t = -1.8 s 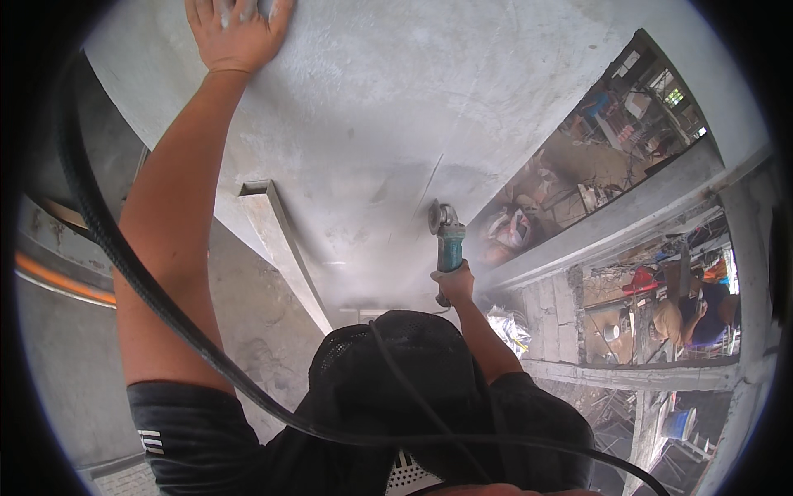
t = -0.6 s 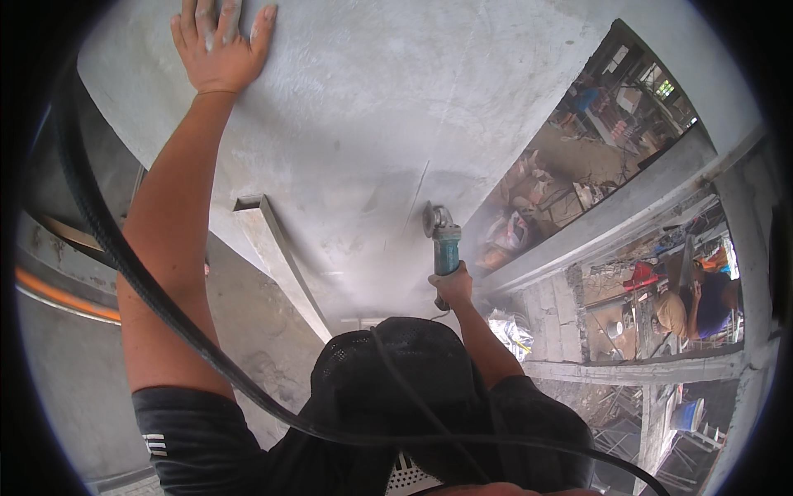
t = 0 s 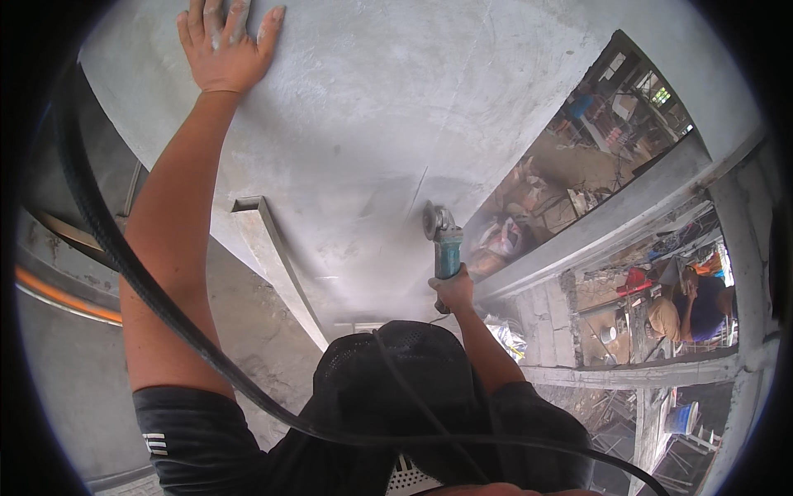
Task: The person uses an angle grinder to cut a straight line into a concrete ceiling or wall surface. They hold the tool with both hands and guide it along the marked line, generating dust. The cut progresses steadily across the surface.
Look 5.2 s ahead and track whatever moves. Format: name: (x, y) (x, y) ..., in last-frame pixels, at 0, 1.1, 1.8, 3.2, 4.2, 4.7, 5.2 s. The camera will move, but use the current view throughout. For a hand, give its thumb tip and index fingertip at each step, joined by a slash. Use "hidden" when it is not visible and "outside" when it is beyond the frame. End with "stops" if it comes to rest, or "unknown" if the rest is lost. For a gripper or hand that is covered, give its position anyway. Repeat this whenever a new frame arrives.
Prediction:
teal angle grinder: (447, 248) (450, 245) (448, 243) (452, 235) stops

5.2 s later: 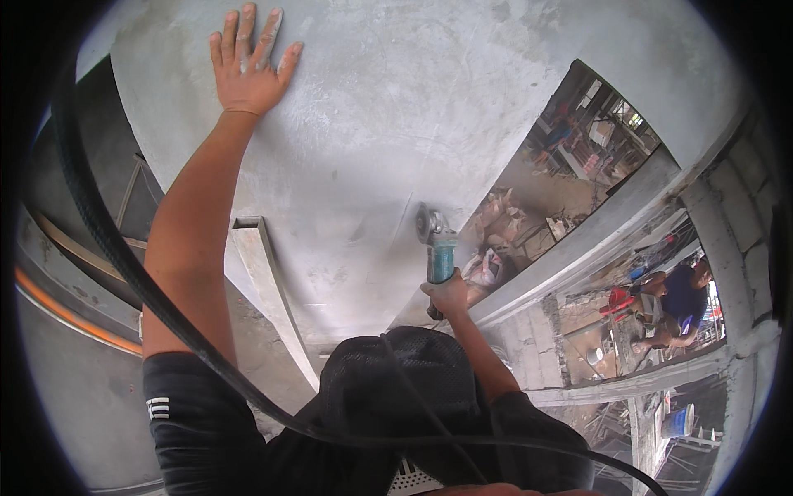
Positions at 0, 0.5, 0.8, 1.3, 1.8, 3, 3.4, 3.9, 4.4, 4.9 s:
left hand: (295, 46)/(279, 12) (429, 320)/(417, 290) (446, 315)/(444, 291) (452, 312)/(450, 297) (464, 307)/(459, 295) (455, 311)/(451, 296) (456, 307)/(452, 296) stops

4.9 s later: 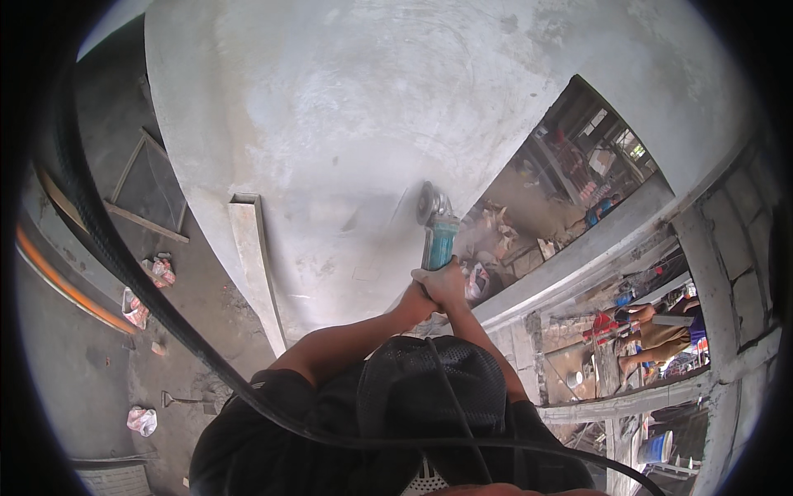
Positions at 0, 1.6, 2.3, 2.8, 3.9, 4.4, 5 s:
teal angle grinder: (440, 236) (441, 233) (440, 226) (446, 223) (446, 218) (428, 239) (428, 235)
left hand: (447, 303)/(441, 294) (448, 306)/(445, 292) (445, 300)/(443, 285) (449, 300)/(447, 283) (447, 294)/(447, 281) (433, 315)/(431, 295) (432, 309)/(430, 295)
right hand: (418, 274)/(446, 263) (420, 272)/(448, 262) (417, 265)/(446, 258) (422, 262)/(453, 252) (420, 258)/(450, 250) (404, 279)/(434, 269) (405, 275)/(435, 266)

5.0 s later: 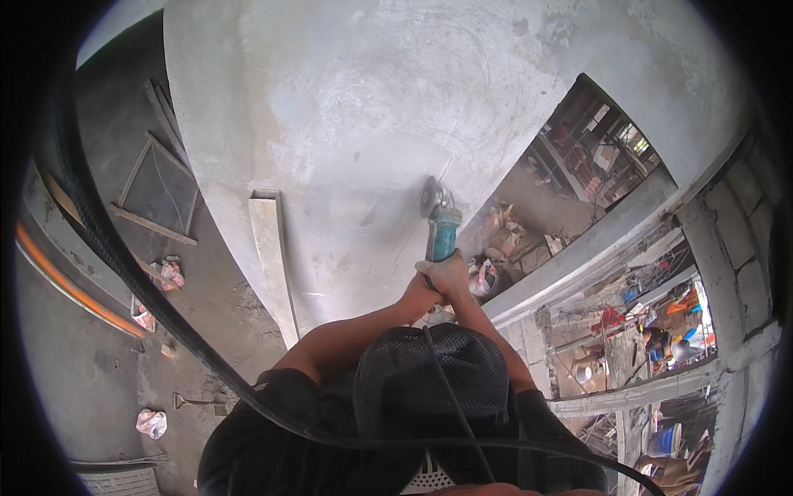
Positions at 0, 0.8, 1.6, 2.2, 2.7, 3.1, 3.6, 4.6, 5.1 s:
teal angle grinder: (444, 227) (441, 225) (447, 220) (446, 218) (445, 218) (448, 216) (449, 213) (453, 209) (449, 203)
left hand: (449, 299)/(446, 285) (445, 294)/(445, 281) (451, 293)/(450, 277) (453, 289)/(451, 275) (449, 287)/(449, 274) (452, 289)/(453, 276) (453, 287)/(453, 273) (454, 287)/(453, 271) (451, 277)/(451, 264)
right hand: (422, 265)/(450, 256) (420, 261)/(448, 252) (425, 260)/(452, 250) (427, 256)/(454, 247) (423, 255)/(452, 248) (426, 255)/(453, 246) (427, 252)/(456, 244) (429, 250)/(457, 242) (424, 242)/(455, 233)

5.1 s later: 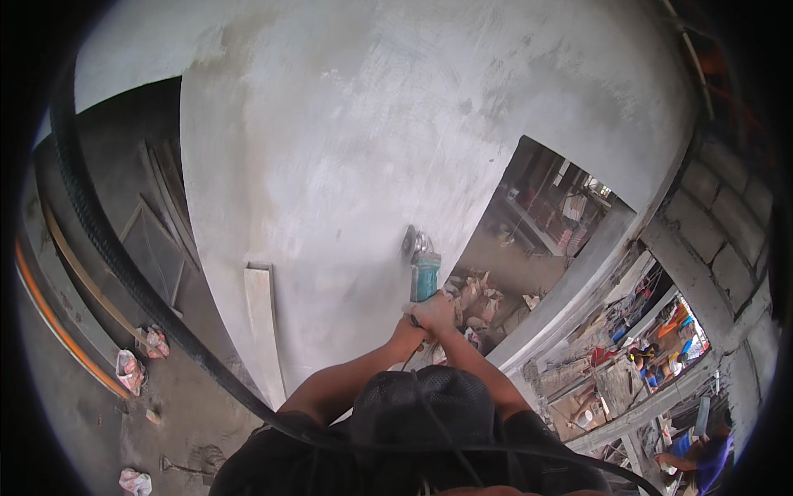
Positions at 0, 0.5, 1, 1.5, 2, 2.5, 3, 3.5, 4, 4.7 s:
teal angle grinder: (425, 269) (428, 271) (432, 267) (431, 262) (432, 263) (429, 272) (440, 275) stops
left hand: (433, 334)/(432, 322) (435, 336)/(435, 325) (440, 332)/(439, 319) (440, 332)/(438, 314) (440, 331)/(438, 318) (440, 339)/(438, 325) stops
right hand: (406, 304)/(433, 296) (408, 307)/(434, 301) (413, 304)/(439, 294) (412, 299)/(440, 290) (412, 300)/(440, 292) (413, 309)/(439, 300) (421, 309)/(448, 299) (422, 306)/(453, 292) (419, 307)/(444, 292) (420, 306)/(444, 293)

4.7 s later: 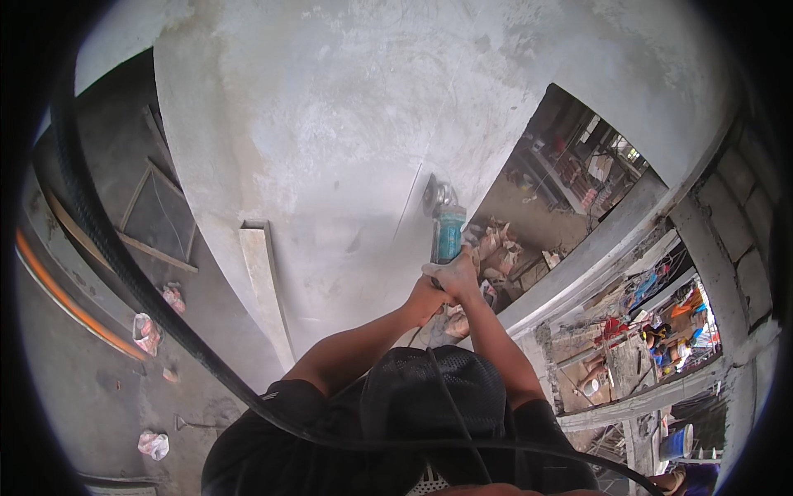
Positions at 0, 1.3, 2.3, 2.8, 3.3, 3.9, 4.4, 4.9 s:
teal angle grinder: (449, 227) (449, 225) (447, 221) (450, 215) stops
right hand: (427, 268)/(455, 253) (424, 265)/(454, 252) (423, 262)/(453, 249) (423, 257)/(455, 242) stops

